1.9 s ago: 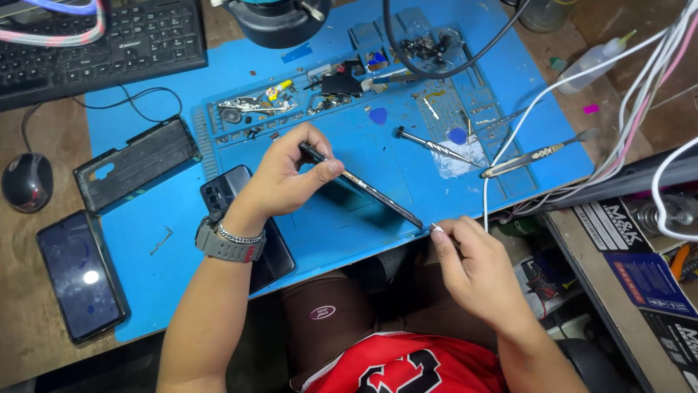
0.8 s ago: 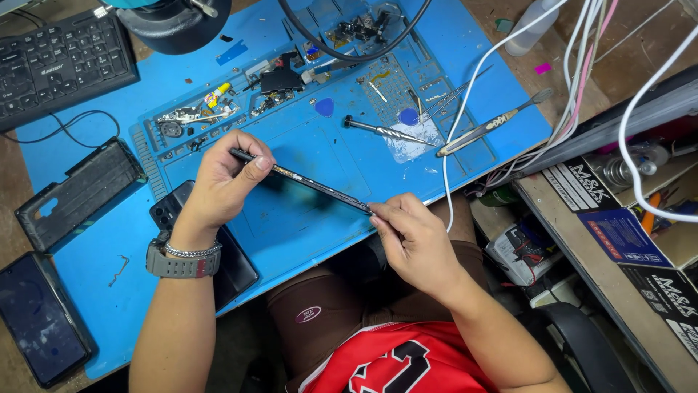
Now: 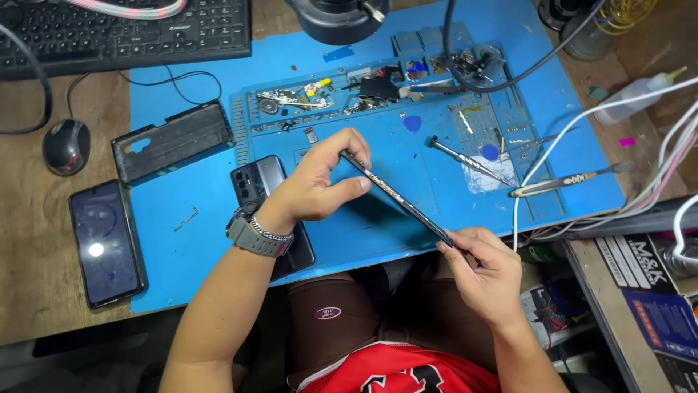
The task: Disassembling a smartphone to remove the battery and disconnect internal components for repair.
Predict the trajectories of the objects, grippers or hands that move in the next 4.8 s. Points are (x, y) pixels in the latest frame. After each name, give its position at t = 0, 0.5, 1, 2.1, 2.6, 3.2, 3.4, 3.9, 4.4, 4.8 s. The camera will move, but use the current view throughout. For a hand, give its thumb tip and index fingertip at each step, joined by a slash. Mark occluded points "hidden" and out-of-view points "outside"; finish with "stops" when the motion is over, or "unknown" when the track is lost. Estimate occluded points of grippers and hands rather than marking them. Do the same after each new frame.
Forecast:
black smartphone with back cover removed: (397, 199) (402, 197) (417, 187) (436, 163) (439, 156) (463, 164) (509, 202) (484, 213) (483, 221) (460, 232)
white charging cable: (545, 153) (539, 155) (543, 154) (563, 137) (565, 139) (571, 152) (608, 126) (580, 136) (573, 146) (549, 147)
left hand: (367, 179)/(365, 167) (373, 180)/(370, 163) (413, 165)/(404, 131) (477, 203)/(442, 131) (473, 193)/(424, 124) (463, 215)/(452, 128) (470, 246)/(506, 146) (499, 230)/(493, 178) (497, 271)/(480, 205) (477, 254)/(473, 238)
right hand: (443, 246)/(444, 233) (439, 248)/(441, 242) (442, 245)/(446, 246) (432, 241)/(447, 250) (426, 241)/(432, 242) (463, 237)/(482, 203) (554, 242)/(591, 137) (526, 228)/(547, 182) (530, 243)/(550, 204) (506, 253)/(516, 221)

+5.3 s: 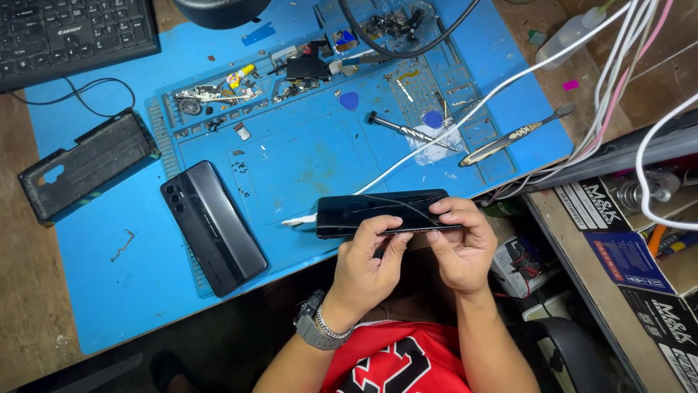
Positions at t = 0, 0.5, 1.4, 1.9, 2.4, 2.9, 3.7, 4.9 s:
left hand: (401, 233)/(398, 223) (400, 235)/(401, 218) (396, 234)/(398, 222) (393, 235)/(398, 224) (393, 235)/(397, 222) (392, 235)/(396, 210) (391, 235)/(395, 201) (394, 232)/(396, 195)
right hand: (432, 231)/(449, 221) (427, 229)/(447, 222) (424, 235)/(441, 232) (426, 233)/(442, 233) (423, 233)/(431, 226) (421, 236)/(428, 225) (421, 234)/(426, 222) (421, 233)/(423, 215)

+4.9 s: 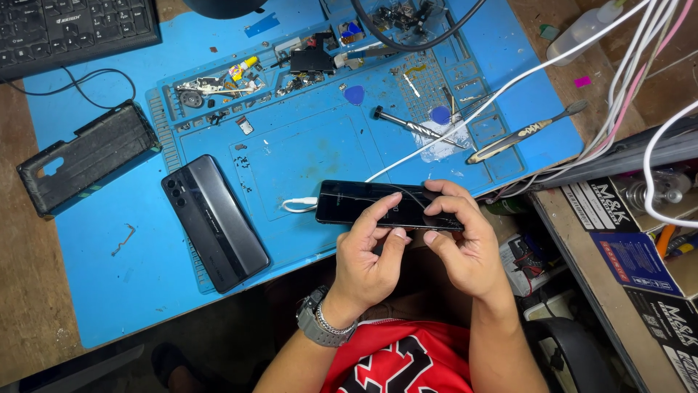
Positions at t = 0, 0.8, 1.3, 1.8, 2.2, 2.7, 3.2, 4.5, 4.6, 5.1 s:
right hand: (426, 232)/(428, 214) (427, 225)/(437, 208) (433, 212)/(436, 209) (430, 220)/(430, 215) stops

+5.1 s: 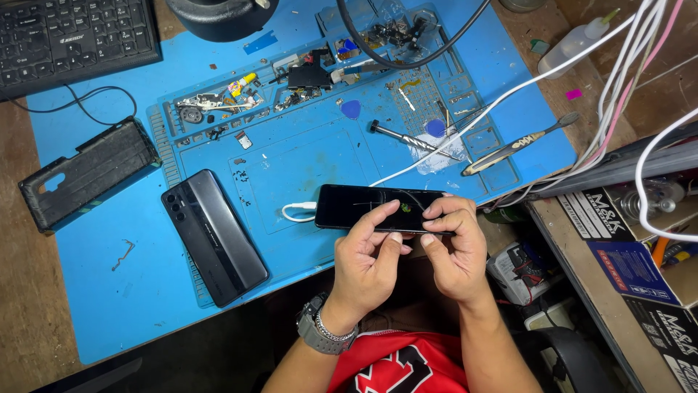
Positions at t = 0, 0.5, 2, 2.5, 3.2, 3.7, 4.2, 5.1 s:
black smartphone with back cover removed: (385, 210) (385, 211) (384, 212) (383, 213) (381, 219) (375, 217) (380, 198) (349, 236)
white charging cable: (487, 110) (487, 110) (487, 110) (487, 110) (487, 110) (487, 110) (524, 97) (532, 137)
left hand: (395, 236)/(401, 202) (394, 237)/(401, 202) (395, 240)/(393, 195) (393, 243)/(392, 200) (389, 248)/(382, 207) (386, 255)/(371, 203) (336, 217)/(353, 192) (363, 265)/(366, 254)
right hand: (424, 232)/(427, 230) (424, 233)/(426, 232) (421, 236)/(427, 230) (420, 237)/(426, 232) (425, 246)/(442, 196) (412, 244)/(426, 215) (421, 220)/(474, 119) (403, 269)/(404, 252)

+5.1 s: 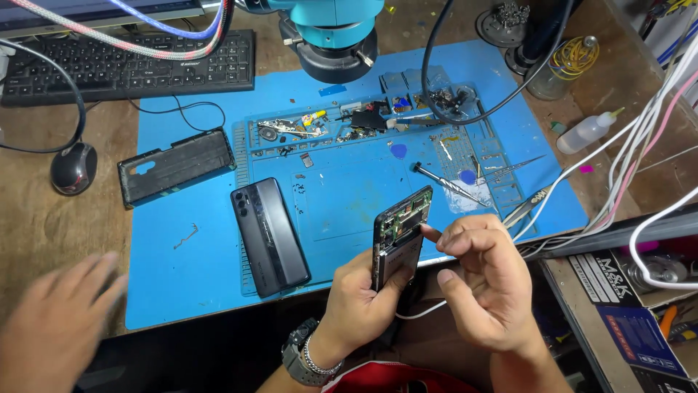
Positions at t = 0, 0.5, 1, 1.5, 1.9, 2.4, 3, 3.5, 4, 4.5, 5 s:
black smartphone with back cover removed: (399, 242) (403, 248) (406, 247) (365, 222) (363, 228) (356, 223) (360, 229) (364, 231) (364, 247) (364, 253) (363, 257)
white charging cable: (553, 188) (545, 192) (549, 193) (559, 238) (542, 237) (537, 236) (533, 234) (534, 231) (529, 230) stops
left hand: (408, 267)/(410, 260) (407, 272)/(405, 278) (409, 275)/(396, 290) (378, 236)/(381, 220) (378, 241)/(380, 224) (368, 234)/(368, 217) (361, 231)/(364, 216) (368, 232)/(364, 219) (354, 233)/(358, 228) (356, 237)/(359, 232) (355, 240)/(356, 238)
right hand: (447, 269)/(452, 252) (456, 266)/(449, 250) (450, 258)/(448, 243) (424, 279)/(432, 267) (417, 280)/(422, 276) (432, 280)/(425, 269) (426, 292)/(412, 280) (429, 292)/(416, 283) (429, 309)/(418, 301) (427, 318)/(418, 311) (422, 322)/(415, 322)

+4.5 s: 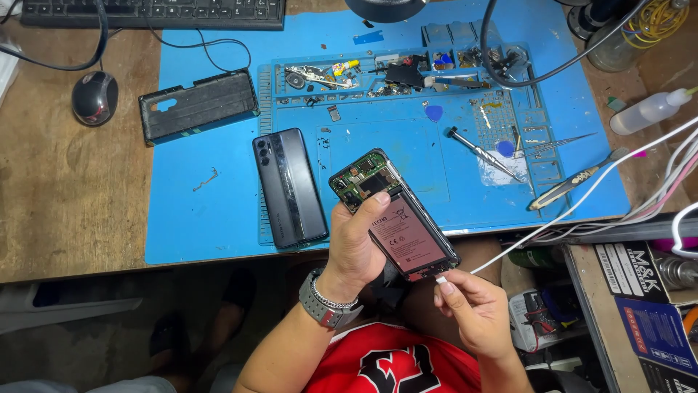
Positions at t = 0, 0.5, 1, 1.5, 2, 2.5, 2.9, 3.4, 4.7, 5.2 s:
black smartphone with back cover removed: (394, 214) (392, 219) (392, 223) (395, 227) (393, 229) (393, 232) (418, 262) (416, 263) (423, 236) (415, 197)
white charging cable: (570, 210) (567, 212) (567, 212) (570, 210) (569, 208) (578, 211) (581, 200) (577, 199) (572, 201) (593, 214)
left hand: (388, 196)/(391, 192) (385, 199)/(386, 198) (386, 203)/(374, 222) (385, 213)/(395, 196) (385, 211)/(391, 198) (393, 212)/(399, 201) (434, 247)/(441, 229) (432, 248)/(436, 233) (391, 212)/(382, 168) (384, 161)/(353, 160)
right hand: (446, 287)/(437, 279) (442, 290)/(433, 290) (438, 295)/(431, 301) (439, 299)/(432, 304) (436, 300)/(432, 308) (462, 287)/(456, 272) (439, 250)/(447, 245) (436, 256)/(450, 265) (458, 247)/(434, 250) (482, 243)/(468, 231)

